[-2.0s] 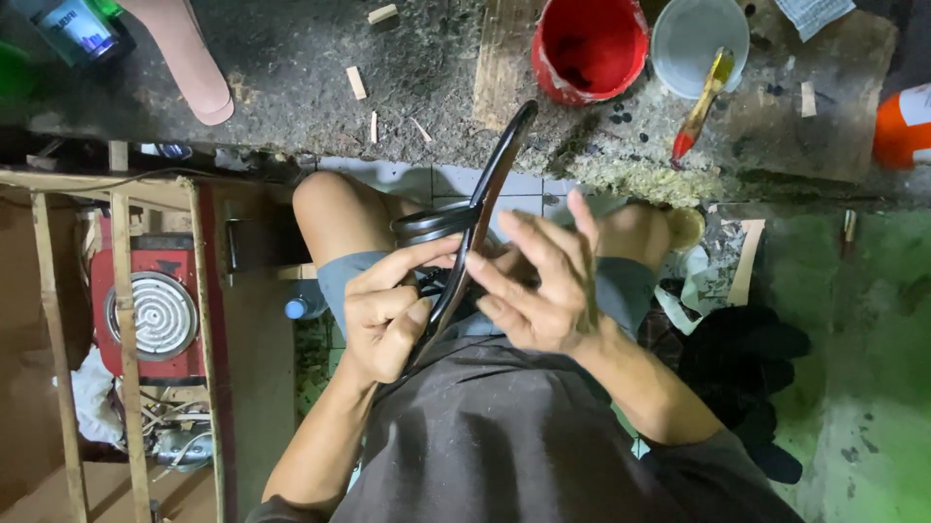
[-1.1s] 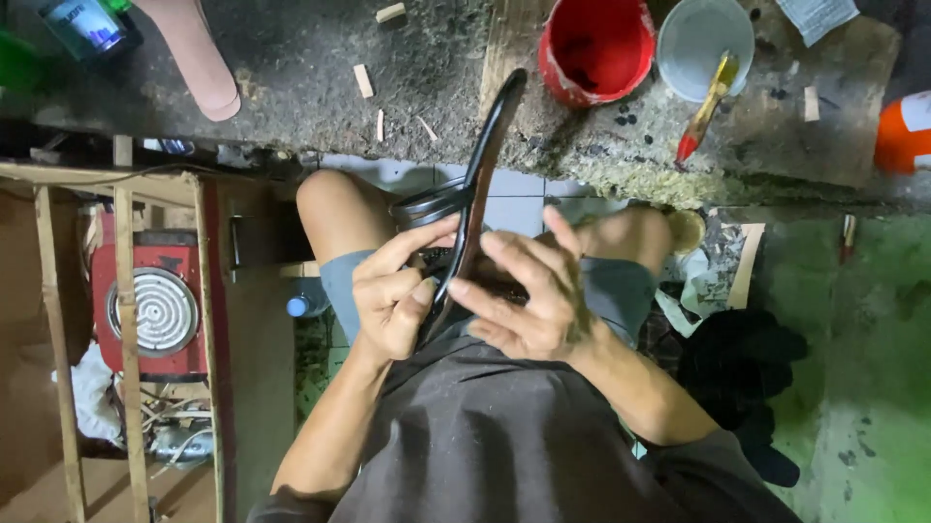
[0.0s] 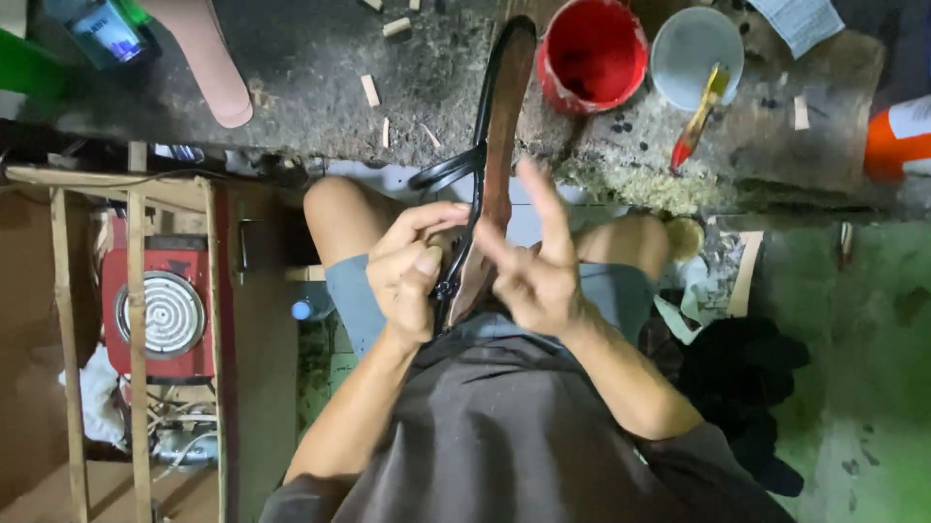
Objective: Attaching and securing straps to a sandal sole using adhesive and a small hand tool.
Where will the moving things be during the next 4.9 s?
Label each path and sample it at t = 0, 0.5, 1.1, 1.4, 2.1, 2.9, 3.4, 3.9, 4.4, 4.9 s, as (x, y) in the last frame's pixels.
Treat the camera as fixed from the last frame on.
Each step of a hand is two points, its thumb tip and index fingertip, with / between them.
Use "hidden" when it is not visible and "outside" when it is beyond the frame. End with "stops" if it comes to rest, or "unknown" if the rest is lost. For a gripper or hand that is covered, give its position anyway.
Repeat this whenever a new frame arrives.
black strappy sandal with brown underside: (492, 182) (494, 184) (485, 188) (489, 190) (484, 181) (481, 195) (480, 188) (466, 179) (441, 198) (465, 195)
left hand: (434, 254)/(452, 276) (441, 244)/(457, 277) (440, 238)/(447, 278) (440, 245)/(445, 286) (437, 264)/(444, 291) (421, 274)/(436, 298) (432, 277)/(430, 292) (419, 271)/(428, 282) (392, 248)/(396, 229) (432, 256)/(410, 253)
right hand: (504, 283)/(474, 230) (481, 312)/(462, 268) (509, 304)/(472, 268) (496, 319)/(463, 278) (550, 264)/(507, 276) (506, 274)/(493, 233) (492, 313)/(529, 229) (539, 192)/(567, 136) (625, 50)/(587, 58) (455, 294)/(439, 251)

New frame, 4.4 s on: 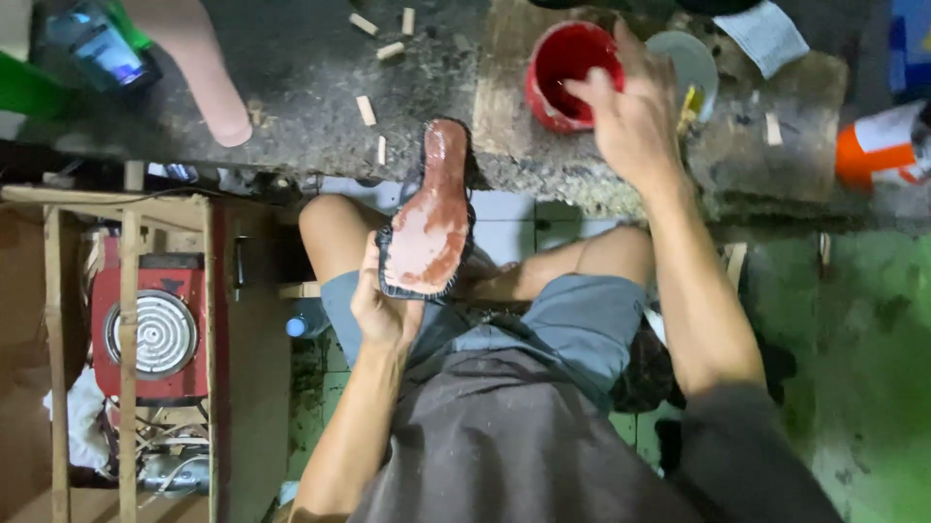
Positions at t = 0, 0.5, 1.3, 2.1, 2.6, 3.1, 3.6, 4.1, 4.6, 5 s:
black strappy sandal with brown underside: (432, 215) (455, 211) (456, 216) (432, 222) (455, 232) (453, 252) (462, 245) (453, 234) (423, 233) (442, 224)
left hand: (386, 264)/(389, 246) (425, 269)/(404, 268) (423, 256)/(406, 267) (401, 251)/(389, 254) (415, 272)/(424, 279) (410, 285)/(414, 292) (419, 280)/(422, 289) (412, 262)/(406, 269) (380, 262)/(380, 257) (410, 274)/(410, 266)
right hand: (599, 75)/(565, 83) (449, 305)/(432, 264) (491, 277)/(469, 231) (610, 133)/(566, 122) (468, 330)/(440, 280) (455, 375)/(426, 333) (462, 374)/(431, 334) (466, 365)/(429, 322) (614, 88)/(574, 94) (470, 349)/(423, 303)

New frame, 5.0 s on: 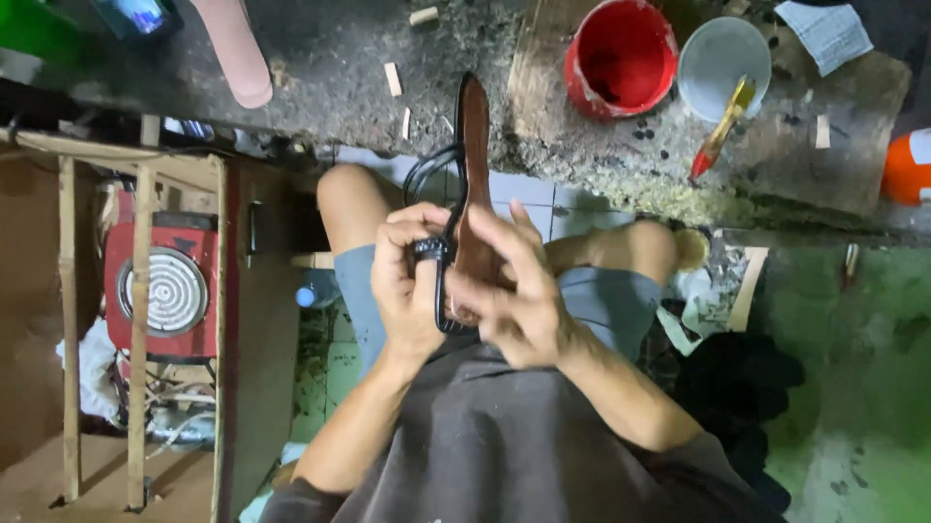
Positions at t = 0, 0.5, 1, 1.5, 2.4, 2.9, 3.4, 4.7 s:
black strappy sandal with brown underside: (468, 203) (476, 226) (481, 232) (491, 247) (489, 288) (480, 276) (465, 286) (499, 305)
left hand: (431, 252)/(431, 244) (433, 257)/(442, 256) (435, 259)/(446, 258) (443, 267)/(454, 261) (462, 265)/(476, 260) (443, 251)/(443, 219) (452, 250)/(470, 227) (507, 244)/(509, 237)
right hand: (489, 339)/(444, 286) (492, 331)/(456, 280) (499, 323)/(463, 277) (481, 379)/(446, 332) (489, 379)/(457, 330) (633, 62)/(688, 7) (481, 345)/(452, 289) (494, 330)/(464, 267)

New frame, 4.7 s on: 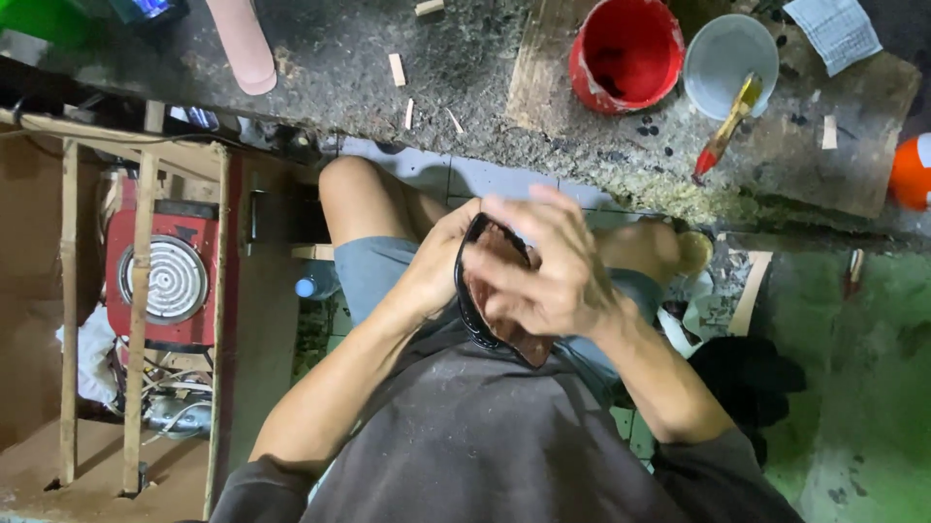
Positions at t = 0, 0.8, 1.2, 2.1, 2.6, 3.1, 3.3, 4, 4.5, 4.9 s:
black strappy sandal with brown underside: (495, 298) (504, 304) (501, 298) (492, 295) (418, 169) (439, 178) (444, 185) (447, 253) (516, 255) outside
left hand: (503, 236)/(506, 230) (495, 197)/(502, 208) (479, 185)/(490, 193) (432, 173)/(452, 168) (380, 191)/(367, 178) (414, 220)/(376, 233) (415, 228)/(380, 235) (387, 299)/(367, 270) (387, 232)/(377, 190) (455, 271)/(458, 263)
right hand: (488, 320)/(459, 257) (498, 301)/(460, 240) (503, 286)/(471, 228) (492, 263)/(465, 202) (642, 46)/(637, 36) (482, 264)/(445, 235) (461, 311)/(438, 269) (502, 243)/(482, 192) (699, 373)/(709, 346) outside

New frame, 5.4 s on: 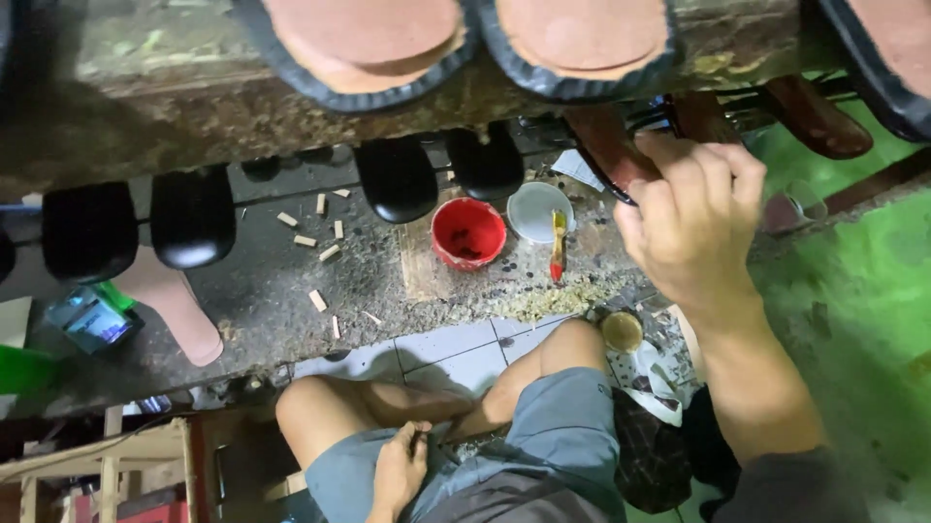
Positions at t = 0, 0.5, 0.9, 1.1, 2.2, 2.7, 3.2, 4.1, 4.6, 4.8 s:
black strappy sandal with brown underside: (611, 153) (617, 155) (615, 153) (624, 168) stops
black strappy sandal with pale pink underside: (486, 160) (486, 160) (486, 160) (486, 160) (500, 463) (407, 395) (392, 413) (415, 453) stops
left hand: (421, 439)/(429, 431) (439, 334)/(454, 302) (466, 204)/(477, 155) (440, 190)/(436, 139) (402, 451)/(489, 429) (361, 362)/(393, 334) (361, 399)/(377, 353) (395, 461)/(408, 392) (395, 463)/(411, 390) (393, 462)/(405, 396)
right hand: (650, 186)/(655, 199) (658, 195)/(657, 209) (613, 195)/(649, 181) (602, 258)/(663, 237) (539, 378)/(592, 287) (478, 282)/(474, 241) (498, 251)/(486, 241) (463, 402)/(436, 365) (444, 417)/(424, 386) (457, 406)/(426, 391)

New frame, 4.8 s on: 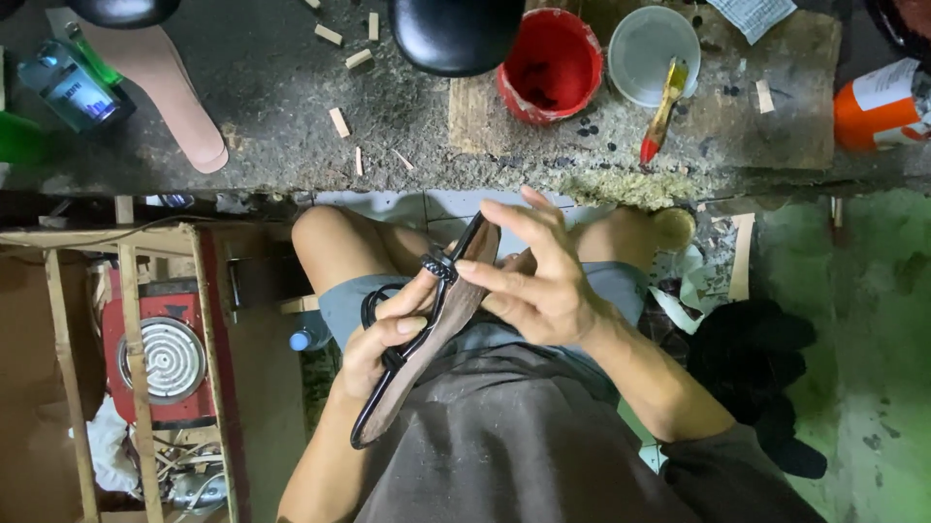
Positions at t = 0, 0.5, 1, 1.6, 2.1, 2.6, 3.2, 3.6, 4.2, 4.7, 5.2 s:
black strappy sandal with pale pink underside: (429, 327) (405, 304) (429, 311) (435, 312) (437, 318) (431, 316) (436, 324) (432, 325) (415, 283) (442, 284) (444, 273)
left hand: (408, 331)/(432, 265) (344, 265)/(409, 225) (387, 290)/(427, 242) (399, 296)/(439, 246) (402, 291)/(441, 245) (406, 303)/(433, 256) (406, 289)/(448, 245) (393, 273)/(441, 237) (356, 255)/(413, 217) (392, 258)/(450, 219) (385, 258)/(442, 213)
right hand: (494, 300)/(461, 274) (560, 74)/(543, 54) (478, 286)/(448, 237) (490, 304)/(460, 261) (473, 310)/(451, 265) (495, 289)/(466, 266) (477, 315)/(458, 271) (474, 304)/(464, 278) (572, 125)/(554, 101) (482, 295)/(458, 240) (479, 314)/(455, 269)

